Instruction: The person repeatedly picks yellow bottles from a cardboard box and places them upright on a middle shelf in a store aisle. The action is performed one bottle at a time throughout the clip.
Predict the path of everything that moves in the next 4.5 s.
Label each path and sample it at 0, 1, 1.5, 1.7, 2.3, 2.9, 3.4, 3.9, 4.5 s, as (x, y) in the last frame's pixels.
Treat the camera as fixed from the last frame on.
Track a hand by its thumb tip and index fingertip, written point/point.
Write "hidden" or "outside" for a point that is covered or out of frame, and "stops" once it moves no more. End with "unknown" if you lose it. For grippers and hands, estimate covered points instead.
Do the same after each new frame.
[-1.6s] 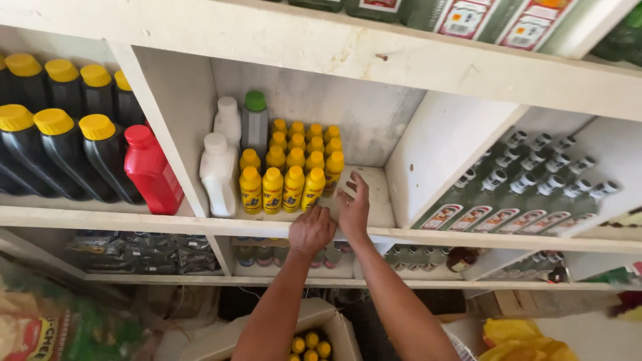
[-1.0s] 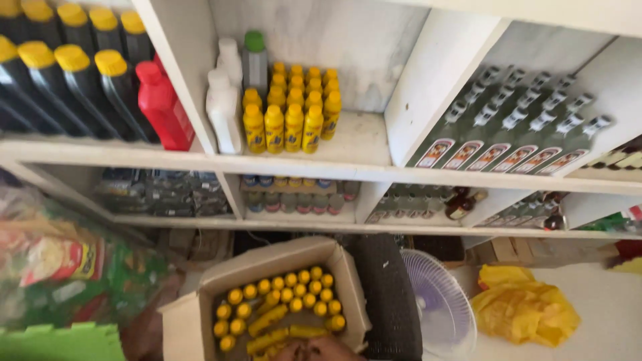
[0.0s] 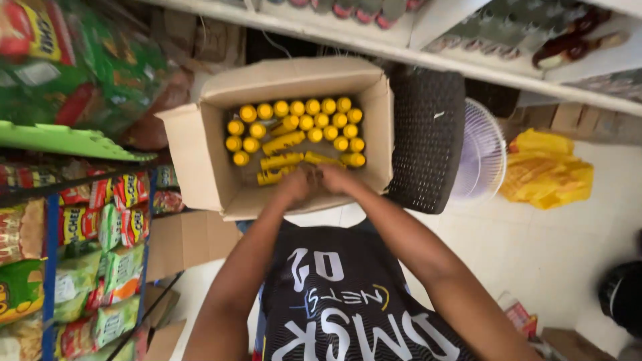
small yellow bottle: (281, 160) (282, 131) (291, 140) (297, 145) (321, 109) outside outside outside outside
left hand: (310, 181)/(311, 177) (282, 130)/(274, 114) (289, 158)/(290, 155) (290, 162)/(293, 156) (312, 137)/(306, 111) (367, 24)/outside outside outside outside
right hand: (318, 181)/(315, 176) (296, 139)/(299, 132) (301, 152)/(301, 144) (301, 158)/(301, 147) (321, 136)/(328, 109) (376, 23)/outside outside outside outside

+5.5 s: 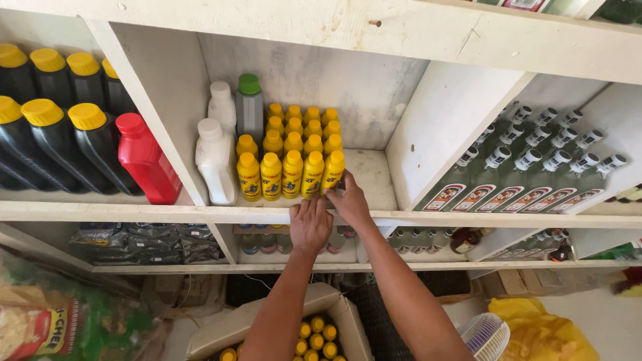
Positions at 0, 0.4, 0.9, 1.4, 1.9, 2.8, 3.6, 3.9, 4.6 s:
small yellow bottle: (333, 171) (332, 170) (333, 185) stops
left hand: (327, 212)/(324, 196) (327, 212)/(322, 195) (322, 218)/(322, 208) outside outside outside/(288, 359) outside outside outside/(314, 356)
right hand: (327, 191)/(340, 170) (324, 189)/(337, 176) (335, 239)/(342, 225) outside outside outside/(308, 357) outside outside outside/(332, 350)

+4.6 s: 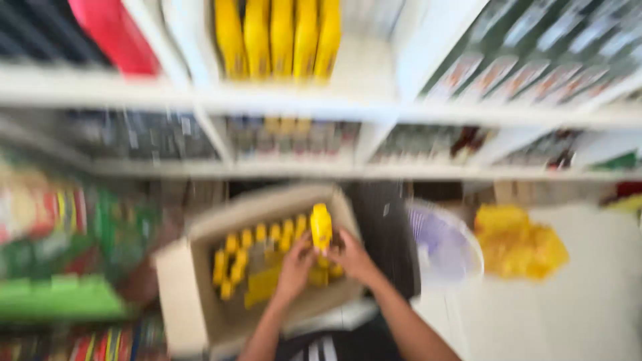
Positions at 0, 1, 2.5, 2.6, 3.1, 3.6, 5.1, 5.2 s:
small yellow bottle: (321, 227) (372, 35) (350, 4) (351, 2) (351, 0) outside stops
left hand: (316, 248)/(311, 229) (358, 72)/(356, 57) (359, 76)/(354, 45) (360, 77)/(354, 48) (362, 74)/(356, 46) (364, 80)/(367, 60) (283, 265)/(282, 262) (284, 264)/(284, 262)
right hand: (322, 248)/(328, 223) (357, 65)/(369, 41) (341, 38)/(353, 15) (342, 37)/(354, 14) (342, 35)/(355, 13) (353, 184)/(353, 177) (314, 272)/(313, 267) (314, 270)/(313, 262)

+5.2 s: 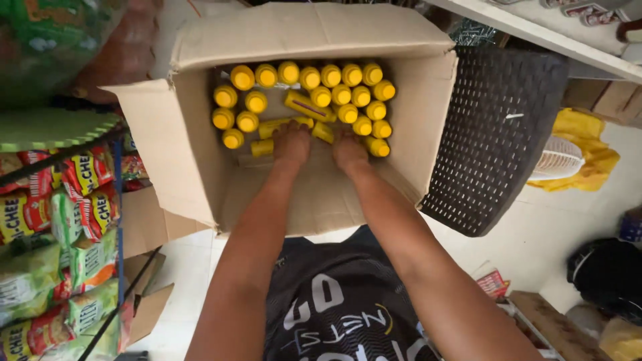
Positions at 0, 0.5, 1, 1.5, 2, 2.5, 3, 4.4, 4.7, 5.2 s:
small yellow bottle: (324, 132) (318, 152) (329, 161) (347, 149) (450, 41) outside outside outside outside outside
left hand: (303, 134)/(302, 130) (303, 144)/(312, 132) (331, 191)/(327, 174) (341, 191)/(334, 164) (447, 116)/(454, 61) outside outside outside outside outside
right hand: (338, 148)/(337, 137) (322, 158)/(330, 148) (340, 175)/(334, 152) (352, 192)/(360, 150) (472, 120)/(507, 44) outside outside outside outside outside

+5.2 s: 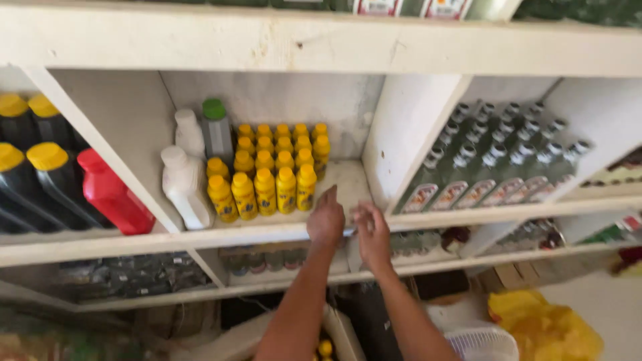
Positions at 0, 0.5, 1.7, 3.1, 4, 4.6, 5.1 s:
small yellow bottle: hidden hidden outside outside (320, 268) (342, 183) (329, 166)
left hand: (335, 209)/(331, 190) outside outside outside (315, 280)/(308, 265) (339, 213)/(337, 196) (333, 205)/(329, 182)
right hand: (356, 216)/(357, 208) outside outside outside (321, 293)/(328, 262) (339, 198)/(347, 176) (327, 188)/(336, 166)

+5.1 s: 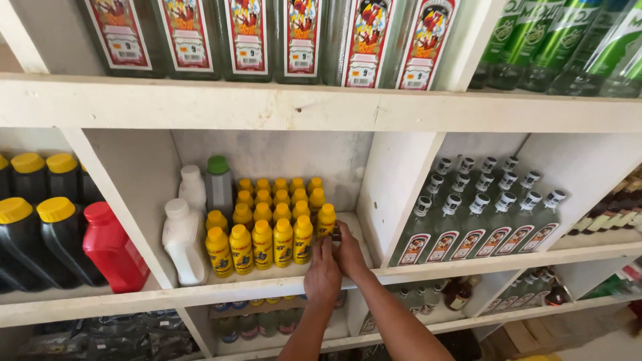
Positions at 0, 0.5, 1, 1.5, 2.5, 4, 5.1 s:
small yellow bottle: (326, 223) (321, 219) (317, 217) (318, 217) hidden hidden (300, 237)
left hand: (331, 259)/(327, 238) (331, 256)/(326, 238) (330, 254)/(327, 239) (331, 255)/(327, 243) outside outside outside
right hand: (325, 243)/(332, 222) (325, 243)/(328, 219) (322, 238)/(326, 220) (326, 238)/(329, 220) outside outside outside

